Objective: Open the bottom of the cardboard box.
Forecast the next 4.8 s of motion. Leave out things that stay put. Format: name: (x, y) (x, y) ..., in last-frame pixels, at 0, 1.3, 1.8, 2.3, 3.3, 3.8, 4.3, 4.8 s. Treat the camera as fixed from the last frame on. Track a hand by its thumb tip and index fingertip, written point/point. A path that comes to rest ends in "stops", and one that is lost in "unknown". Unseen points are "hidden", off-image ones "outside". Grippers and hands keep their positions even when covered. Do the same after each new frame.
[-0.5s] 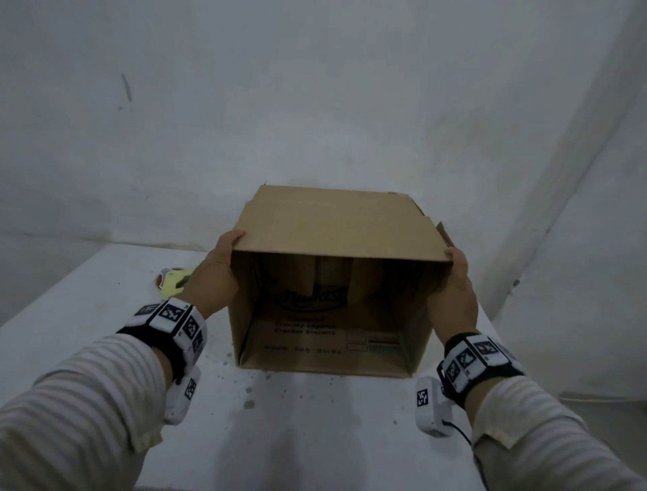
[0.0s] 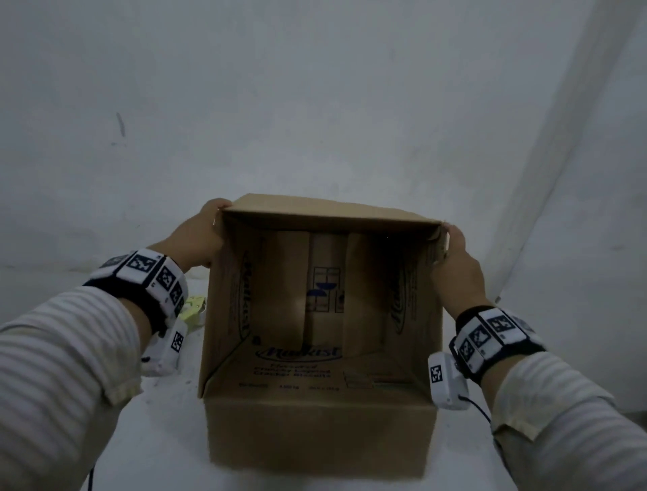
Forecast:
brown cardboard box: (323, 332) (321, 317) (325, 308) (325, 314) (346, 310) (355, 297) (356, 286) (354, 282)
left hand: (230, 235)/(234, 204) (237, 285)/(225, 264) (232, 283)/(226, 259) (222, 294)/(222, 262) (268, 275)/(261, 271) (278, 264)/(273, 265) (280, 255)/(276, 255) (284, 249)/(278, 251)
right hand: (445, 260)/(450, 223) (427, 319)/(434, 267) (418, 299)/(421, 287) (428, 308)/(427, 324) (419, 290)/(436, 307) (422, 276)/(440, 288) (420, 265)/(436, 274) (418, 262)/(435, 270)

